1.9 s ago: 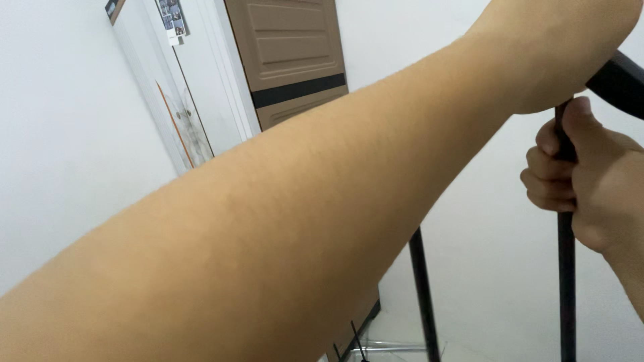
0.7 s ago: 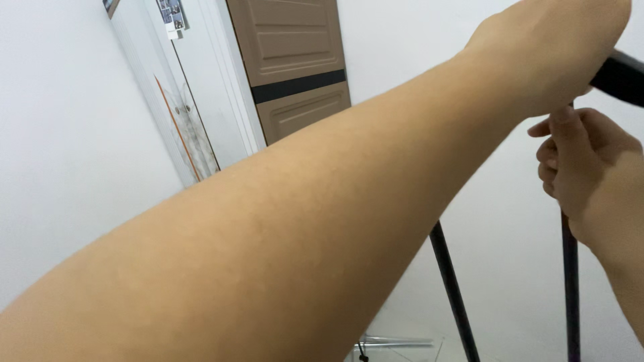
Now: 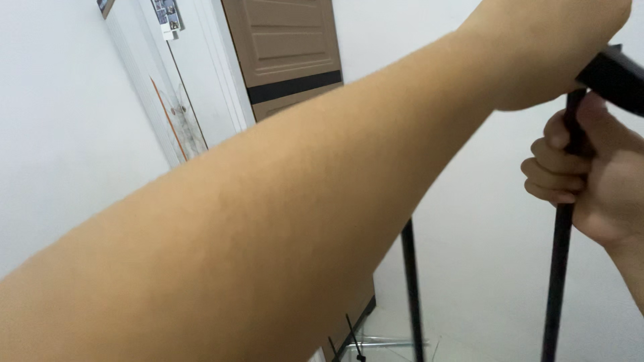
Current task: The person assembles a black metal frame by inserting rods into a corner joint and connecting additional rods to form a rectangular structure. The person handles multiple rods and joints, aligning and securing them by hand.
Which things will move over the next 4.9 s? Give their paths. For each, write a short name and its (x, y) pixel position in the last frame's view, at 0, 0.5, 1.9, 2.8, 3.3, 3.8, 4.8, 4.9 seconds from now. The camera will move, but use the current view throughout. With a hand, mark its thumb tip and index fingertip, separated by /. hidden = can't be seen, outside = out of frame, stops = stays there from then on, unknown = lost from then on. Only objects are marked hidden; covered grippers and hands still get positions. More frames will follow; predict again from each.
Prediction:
black frame with two rods joined by a curved bracket: (562, 221) (577, 241) (444, 217) (580, 204) (563, 199) (527, 175) (530, 181) (537, 181)
curved black plastic connector bracket: (611, 78) (623, 79) (546, 73) hidden hidden (613, 20) (620, 38) (623, 36)
left hand: (575, 45)/(562, 57) (567, 61)/(565, 62) (535, 95)/(492, 103) (589, 51)/(581, 79) (596, 66)/(577, 84) (533, 50)/(541, 71) (553, 63)/(560, 75) (557, 57)/(571, 64)
right hand: (586, 84)/(556, 149) (568, 108)/(547, 130) (586, 95)/(555, 120) (517, 155)/(487, 177) (525, 155)/(490, 201) (507, 176)/(482, 188) (506, 174)/(464, 195) (499, 174)/(470, 184)

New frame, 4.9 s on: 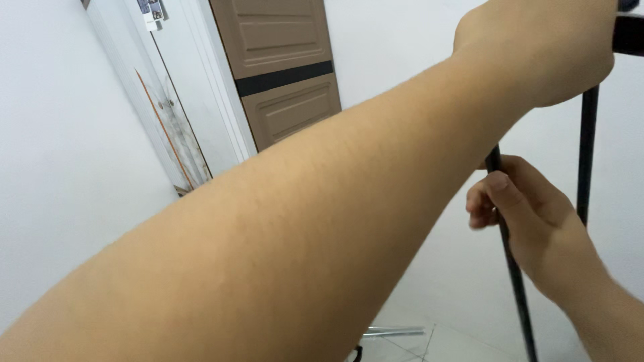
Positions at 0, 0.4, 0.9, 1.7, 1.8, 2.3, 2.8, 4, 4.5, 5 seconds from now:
black frame with two rods joined by a curved bracket: (538, 176) (543, 190) (529, 192) (523, 182) (526, 181) (523, 179) (546, 191) (530, 186) (482, 238) (424, 235)
curved black plastic connector bracket: (626, 35) (632, 68) (623, 87) (579, 88) (580, 99) (580, 101) (596, 124) (478, 169) (456, 250) (388, 243)
left hand: (561, 55)/(574, 62) (566, 75)/(572, 88) (556, 90)/(559, 101) (519, 94)/(506, 102) (528, 97)/(508, 104) (527, 100)/(509, 106) (558, 122)/(534, 130) (471, 160)/(450, 171) (449, 237)/(428, 237) (412, 243)/(403, 252)
right hand: (502, 169)/(473, 179) (506, 173)/(479, 194) (503, 169)/(462, 192) (481, 205)/(455, 211) (481, 205)/(453, 214) (471, 194)/(450, 203) (489, 184)/(463, 199) (535, 188)/(506, 198) (467, 170)/(427, 185) (430, 188)/(400, 213)

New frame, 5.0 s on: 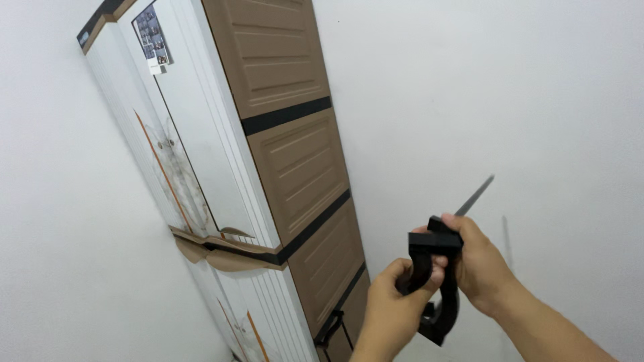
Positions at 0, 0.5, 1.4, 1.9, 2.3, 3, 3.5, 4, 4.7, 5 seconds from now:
black frame with two rods joined by a curved bracket: (451, 261) (471, 204) (423, 206) (374, 265) (366, 288) (374, 270) (394, 256) (439, 261) (421, 278) (439, 287)
curved black plastic connector bracket: (418, 271) (412, 222) (409, 173) (331, 213) (306, 219) (323, 208) (355, 196) (360, 270) (356, 265) (371, 270)
left hand: (442, 272)/(432, 280) (423, 221)/(410, 222) (417, 174)/(419, 188) (347, 211)/(346, 221) (318, 205)/(322, 220) (337, 195)/(349, 208) (371, 187)/(382, 196) (375, 273)/(358, 291) (360, 251)/(363, 268) (365, 257)/(373, 272)
right hand: (450, 215)/(423, 240) (422, 295)/(419, 270) (418, 295)/(429, 257) (398, 228)/(406, 211) (442, 282)/(464, 305) (454, 296)/(463, 312) (450, 308)/(444, 317) (527, 240)/(519, 259) (470, 224)/(470, 242) (451, 223)/(456, 228)

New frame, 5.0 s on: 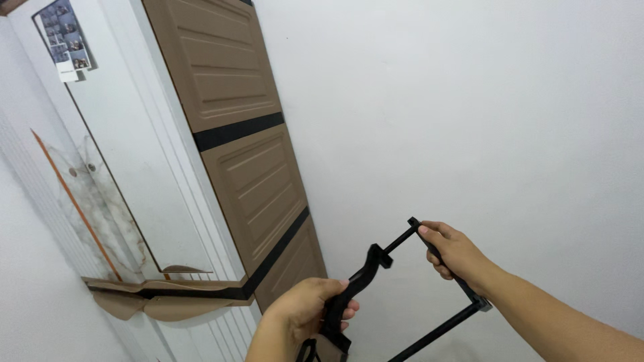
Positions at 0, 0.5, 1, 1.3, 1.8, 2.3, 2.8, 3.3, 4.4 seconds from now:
black frame with two rods joined by a curved bracket: (418, 297) (434, 300) (446, 305) (462, 300) (464, 303) (407, 287) (410, 283) (424, 274) (434, 258)
curved black plastic connector bracket: (347, 294) (364, 319) (447, 290) (455, 271) (501, 278) (452, 279) (438, 284) (418, 275) (436, 279)
left hand: (339, 280)/(350, 295) (366, 313)/(360, 326) (434, 287)/(431, 276) (430, 260)/(426, 243) (344, 282)/(329, 270) (449, 248)/(446, 268) (427, 266)/(422, 249) (406, 262)/(405, 249) (428, 268)/(425, 257)
right hand: (420, 227)/(421, 230) (418, 240)/(420, 269) (427, 252)/(431, 276) (431, 257)/(421, 264) (479, 266)/(447, 261) (432, 240)/(424, 231) (444, 228)/(440, 222) (499, 215)/(504, 234) (527, 229)/(529, 241)

